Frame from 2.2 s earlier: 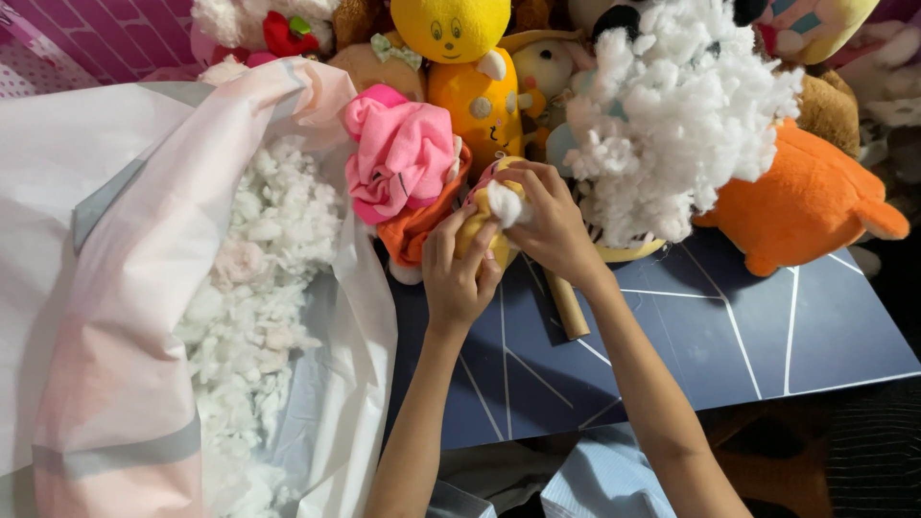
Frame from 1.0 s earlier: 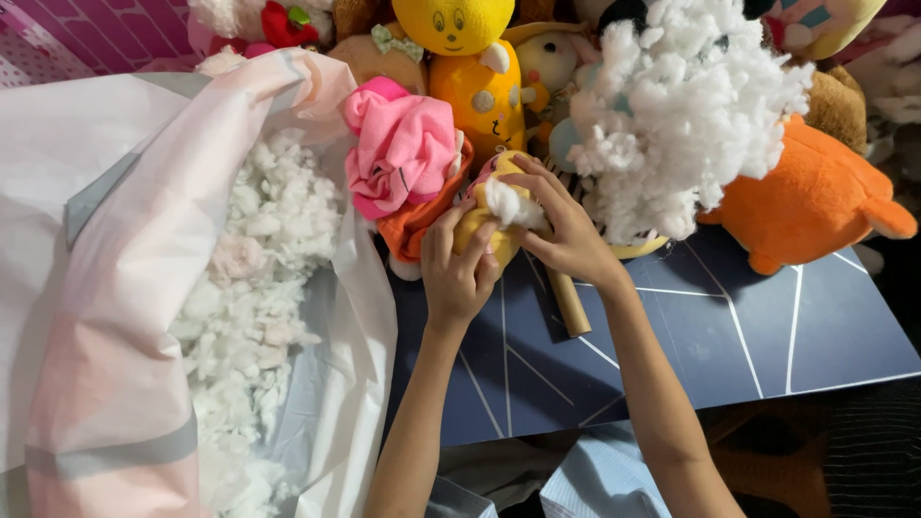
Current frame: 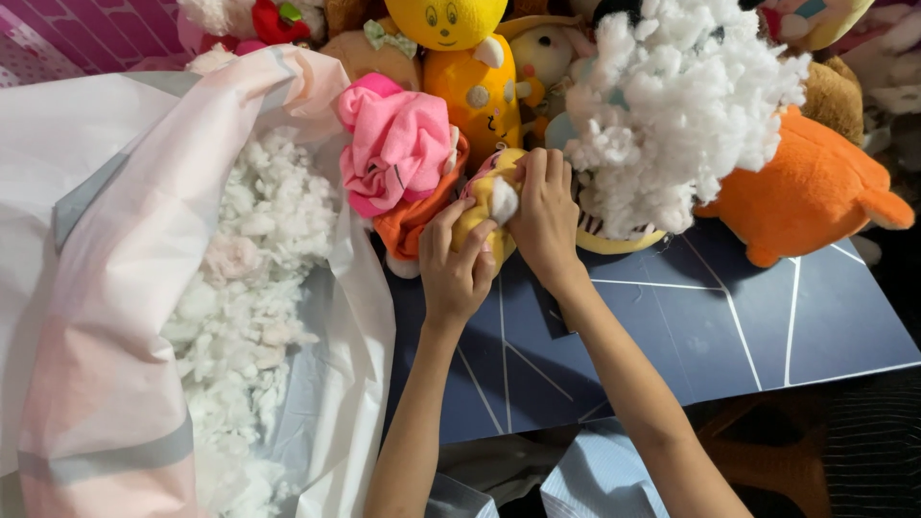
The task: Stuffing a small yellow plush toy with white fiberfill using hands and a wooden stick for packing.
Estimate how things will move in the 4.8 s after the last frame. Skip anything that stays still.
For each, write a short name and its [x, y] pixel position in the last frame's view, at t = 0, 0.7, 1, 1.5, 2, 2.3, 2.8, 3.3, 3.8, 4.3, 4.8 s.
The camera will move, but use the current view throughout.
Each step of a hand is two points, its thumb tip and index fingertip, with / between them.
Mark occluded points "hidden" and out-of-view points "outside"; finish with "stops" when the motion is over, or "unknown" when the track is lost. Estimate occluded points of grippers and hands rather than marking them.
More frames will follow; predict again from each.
left hand: [484, 240]/[495, 223] [486, 244]/[487, 220] [484, 243]/[494, 218] [501, 246]/[476, 199] [497, 238]/[474, 202] [498, 241]/[484, 207] [496, 238]/[479, 195] [494, 242]/[490, 206] [496, 242]/[488, 204] [495, 238]/[475, 203] [504, 241]/[472, 196]
right hand: [514, 198]/[525, 185] [509, 204]/[516, 172] [504, 212]/[513, 178] [505, 203]/[519, 175] [520, 208]/[511, 176] [513, 203]/[513, 176] [508, 203]/[510, 176] [517, 200]/[519, 182] [502, 212]/[514, 177] [510, 185]/[503, 171] [533, 200]/[521, 183]

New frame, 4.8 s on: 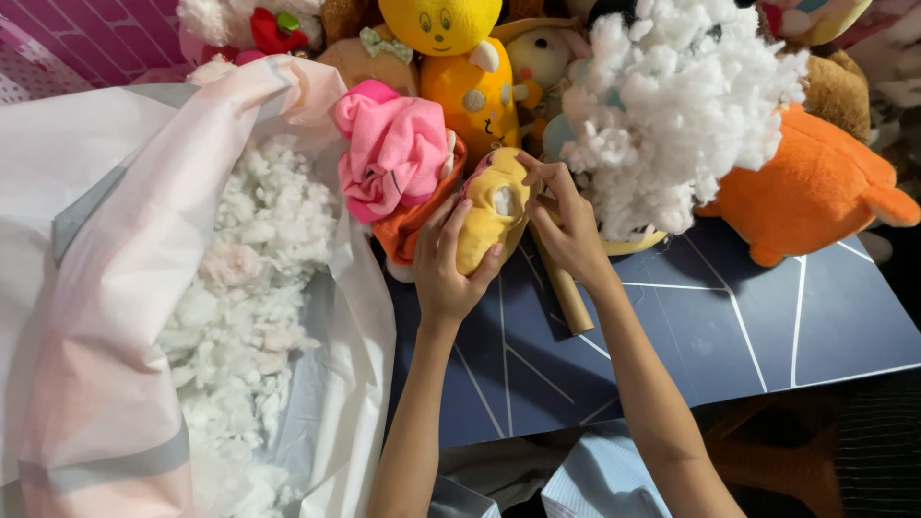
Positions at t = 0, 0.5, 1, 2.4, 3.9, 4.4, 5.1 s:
wooden stick: [561, 283] [561, 283] [561, 283] [561, 283] [631, 271] [605, 261] [514, 219]
white fiberfill wad: [504, 201] [505, 200] [509, 199] hidden [505, 224] hidden hidden
left hand: [501, 243]/[468, 198] [503, 244]/[471, 198] [505, 245]/[468, 198] [516, 266]/[496, 214] [502, 258]/[470, 212] [496, 247]/[469, 208] [500, 243]/[487, 220]
right hand: [529, 202]/[517, 185] [535, 214]/[515, 218] [534, 207]/[520, 182] [538, 195]/[513, 176] [760, 269]/[710, 275] [789, 272]/[706, 287] [557, 183]/[552, 242]

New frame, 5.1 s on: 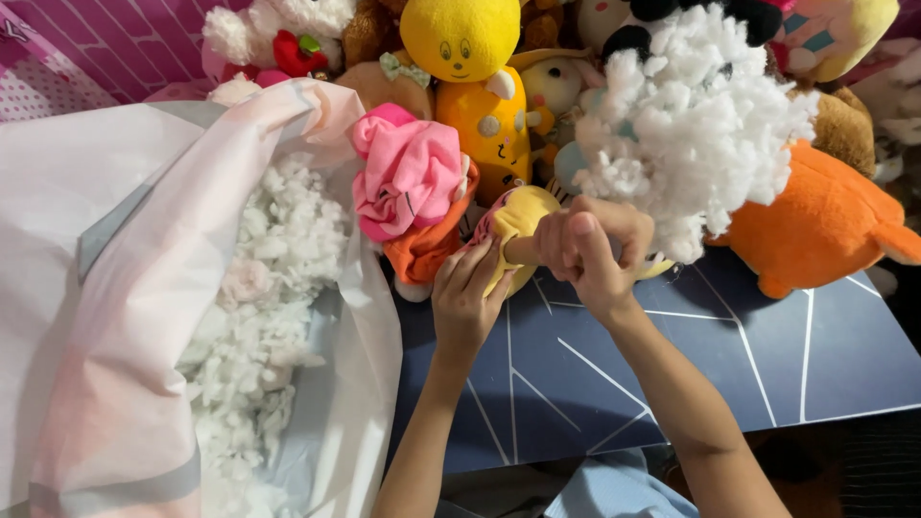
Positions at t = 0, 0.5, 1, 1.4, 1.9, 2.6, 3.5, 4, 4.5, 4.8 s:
wooden stick: [538, 250] [574, 263] [564, 256] [529, 249] [589, 274] [529, 266] [534, 263] [587, 268] [621, 301] [587, 313]
left hand: [511, 266]/[500, 243] [519, 265]/[496, 237] [499, 255]/[492, 240] [495, 256]/[494, 248] [485, 255]/[486, 238] [484, 254]/[488, 244] [515, 267]/[488, 243] [509, 265]/[483, 241] [508, 263]/[477, 236] [507, 263]/[475, 232]
right hand: [578, 214]/[569, 271] [660, 249]/[622, 295] [657, 279]/[605, 310] [573, 281]/[545, 316] [702, 291]/[641, 333] [585, 283]/[548, 321] [614, 270]/[568, 308] [727, 248]/[659, 286] [631, 234]/[608, 277] [513, 343]/[518, 328]

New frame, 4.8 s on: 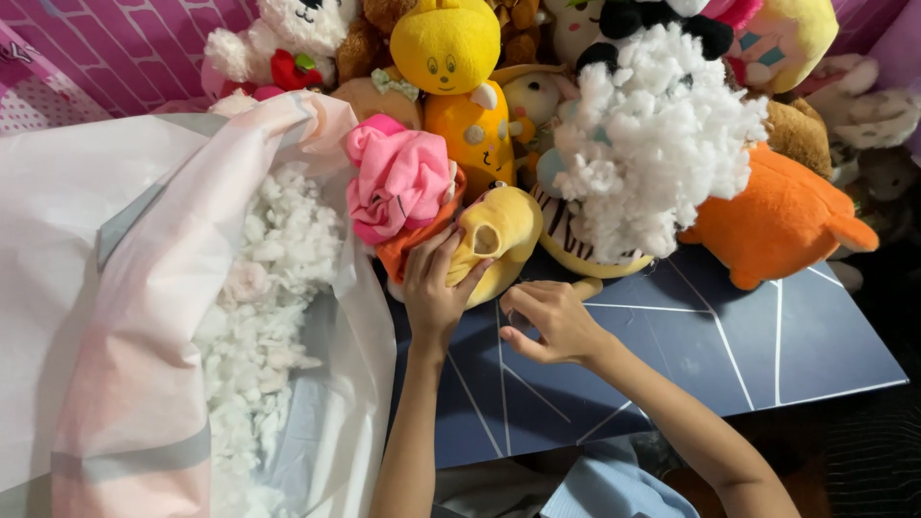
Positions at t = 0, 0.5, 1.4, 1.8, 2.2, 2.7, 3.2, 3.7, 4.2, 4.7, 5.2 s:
wooden stick: [567, 295] [596, 294] [608, 288] stops
white fiberfill wad: hidden hidden [588, 177] [568, 184] [534, 222] [562, 248] [499, 246] [501, 242] [490, 252] [500, 251] [497, 249]
left hand: [494, 257]/[463, 229] [496, 257]/[463, 228] [483, 267]/[465, 232] [482, 265]/[464, 232] [484, 263]/[461, 229] [485, 264]/[465, 229] [494, 271]/[489, 249] [485, 262]/[482, 247] [475, 263]/[477, 267] [476, 265]/[485, 268] [472, 263]/[479, 261]
right hand: [502, 330]/[506, 318] [516, 291]/[523, 275] [575, 181]/[588, 152] [578, 189]/[569, 174] [539, 234]/[537, 214] [570, 237]/[572, 223] [513, 229]/[500, 222] [517, 234]/[501, 218] [502, 247]/[477, 241] [493, 249]/[503, 245] [494, 271]/[480, 242]

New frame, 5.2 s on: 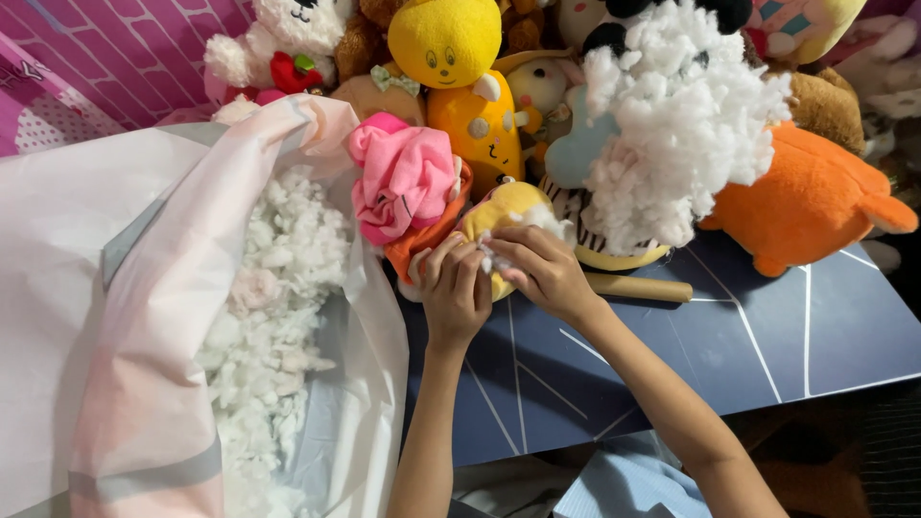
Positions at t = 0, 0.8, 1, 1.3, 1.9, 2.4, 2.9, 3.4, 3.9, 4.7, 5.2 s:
white fiberfill wad: [504, 248] [505, 247] [506, 247] [538, 219] [514, 249] [506, 237] [493, 248] [503, 243] hidden hidden hidden
left hand: [480, 261]/[486, 258] [478, 257]/[486, 259] [477, 255]/[484, 254] [480, 257]/[485, 257] [484, 258]/[485, 254] [487, 257]/[491, 256] [488, 258]/[493, 258] [486, 257]/[492, 257] [488, 257]/[491, 257] [513, 257]/[475, 222] [515, 258]/[475, 223]
right hand: [502, 270]/[486, 240] [495, 244]/[491, 236] [491, 263]/[477, 247] [494, 248]/[489, 248] [526, 254]/[520, 223] [520, 227]/[529, 225] [495, 259]/[482, 227] [511, 253]/[500, 211] [489, 261]/[477, 215] [504, 266]/[492, 247] [505, 268]/[497, 248]

